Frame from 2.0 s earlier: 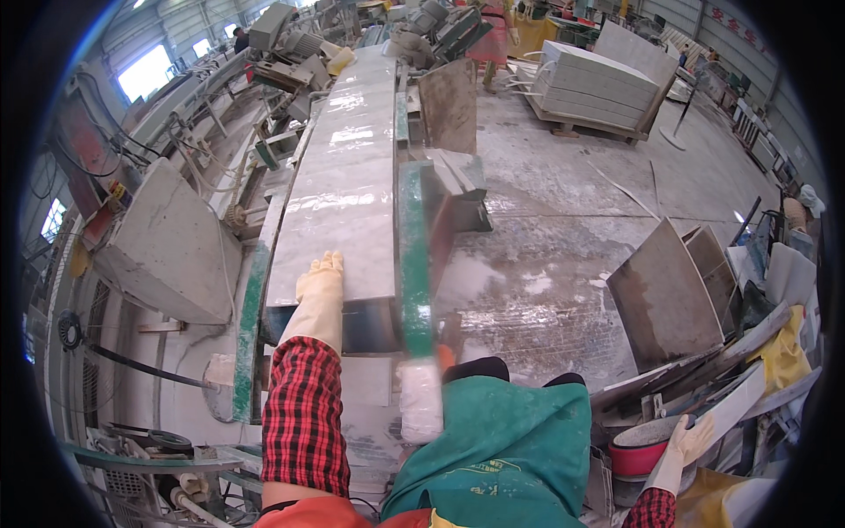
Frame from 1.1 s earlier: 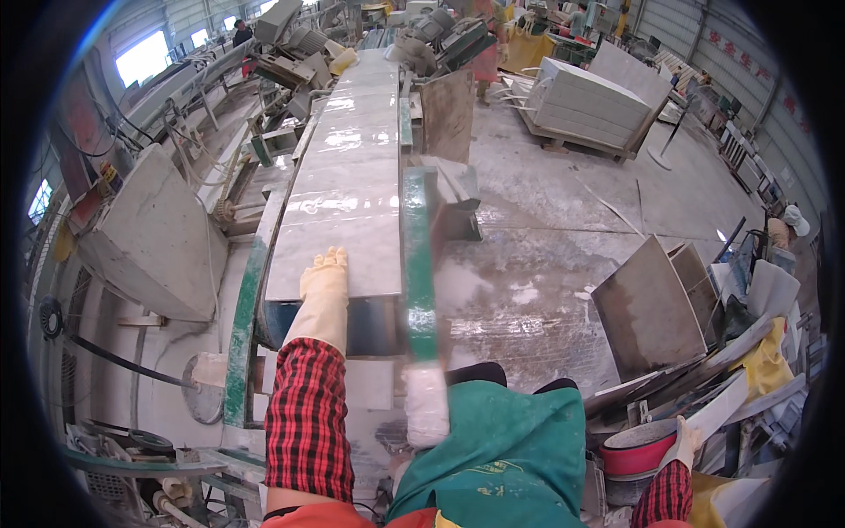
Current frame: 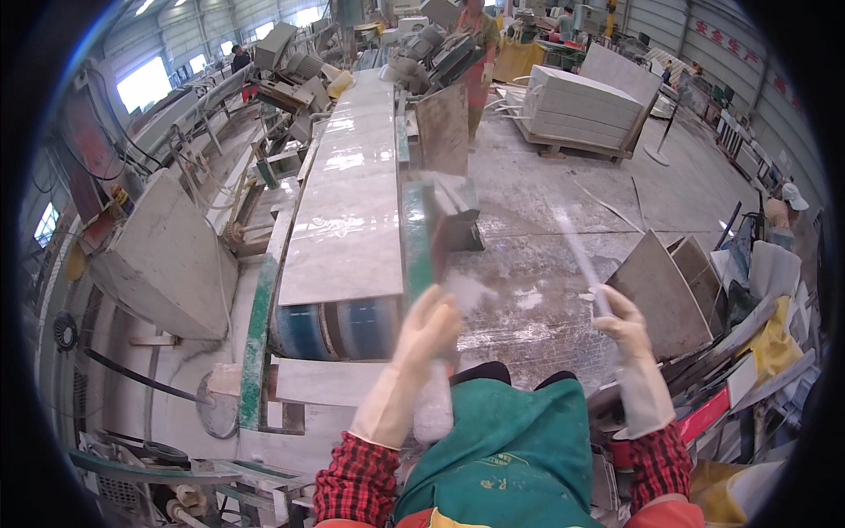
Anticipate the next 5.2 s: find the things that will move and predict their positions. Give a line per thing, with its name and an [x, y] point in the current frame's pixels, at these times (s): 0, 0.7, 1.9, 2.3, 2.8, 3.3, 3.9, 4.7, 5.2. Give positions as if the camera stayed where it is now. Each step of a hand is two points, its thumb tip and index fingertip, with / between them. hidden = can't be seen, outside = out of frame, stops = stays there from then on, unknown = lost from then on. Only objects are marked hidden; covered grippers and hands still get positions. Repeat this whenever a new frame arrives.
white marble tile: [582, 261] [334, 320] [340, 312] [339, 311] [341, 307] [351, 305] [344, 304] stops
left hand: [442, 307]/[434, 287] [319, 330]/[317, 326] [334, 319]/[325, 316] [333, 318]/[328, 315] [339, 321]/[341, 323] [333, 332]/[336, 294] [336, 316]/[345, 273] [328, 312]/[345, 273] [325, 314]/[342, 271]
right hand: [599, 324]/[603, 288] [540, 327]/[541, 301] [698, 419]/[710, 416] [695, 420]/[707, 417] [690, 421]/[704, 417] [706, 399]/[722, 399] [714, 391]/[724, 393] [707, 394]/[721, 393] [703, 396]/[718, 393]

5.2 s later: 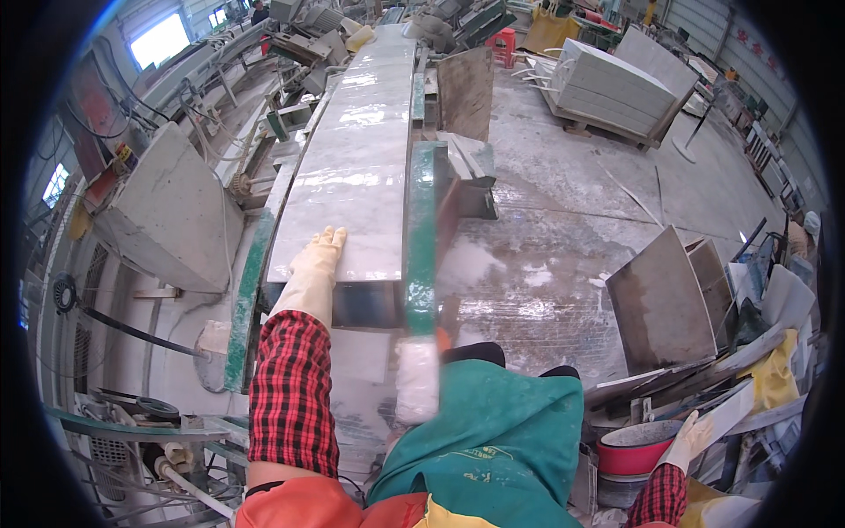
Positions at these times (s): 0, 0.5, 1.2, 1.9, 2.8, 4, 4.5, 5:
white marble tile: [337, 260] [337, 258] [338, 253] [338, 250] [341, 230] stops
white marble tile: [726, 414] [726, 414] [726, 414] [726, 414] [733, 413] [320, 301] [332, 278] [335, 275]
left hand: [319, 275]/[341, 231] [325, 261]/[341, 228] [328, 264]/[343, 225] [330, 259]/[341, 222] [351, 307]/[347, 292] [315, 306]/[315, 297] [332, 281]/[329, 277] [328, 279]/[335, 275]
right hand: [697, 413]/[713, 413] [694, 416]/[709, 416] [685, 421]/[704, 420] [679, 421]/[699, 420] [739, 418]/[734, 415] [578, 325]/[580, 300] [691, 420]/[703, 415] [684, 426]/[698, 421]

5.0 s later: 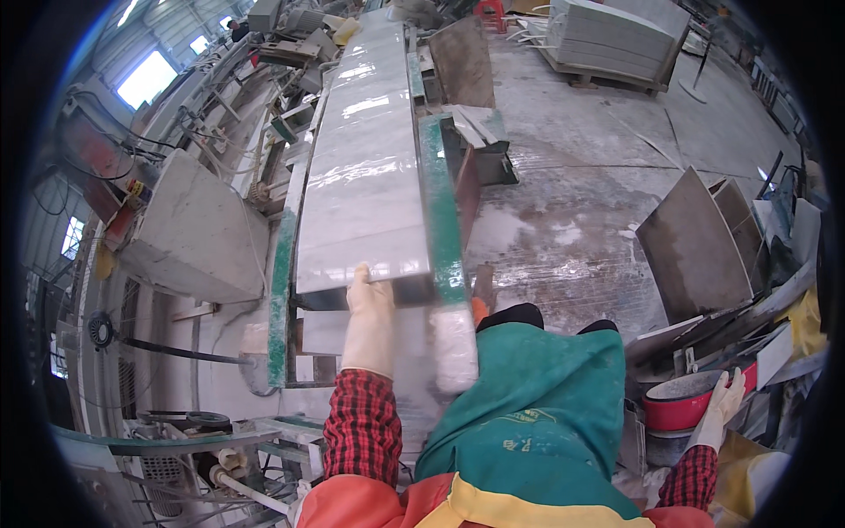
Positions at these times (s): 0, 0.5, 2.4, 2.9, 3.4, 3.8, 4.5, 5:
white marble tile: [362, 260] [360, 259] [360, 250] [364, 243] [360, 246] [358, 247] [360, 239] [362, 236]
left hand: [357, 265]/[363, 260] [354, 262]/[363, 258] [360, 248]/[364, 223] [371, 227]/[366, 221] [358, 254]/[361, 218] [354, 267]/[362, 216] stops

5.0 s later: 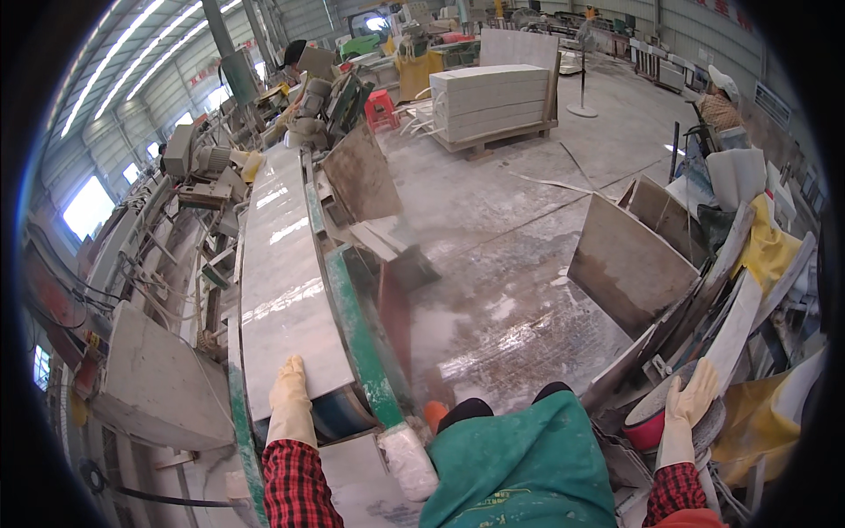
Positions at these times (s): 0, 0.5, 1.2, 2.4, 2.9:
white marble tile: [301, 380] [300, 383] [298, 382] [283, 376] [283, 376]
white marble tile: [730, 335] [730, 335] [731, 331] [518, 269] [303, 395]
left hand: [302, 406]/[295, 357] [297, 398]/[293, 356] [313, 389]/[300, 355] [398, 352]/[404, 340] [292, 402]/[305, 391]
right hand: [682, 381]/[708, 359] [679, 385]/[705, 362] [694, 363]/[721, 348] [548, 316]/[542, 279] [396, 395]/[370, 372]

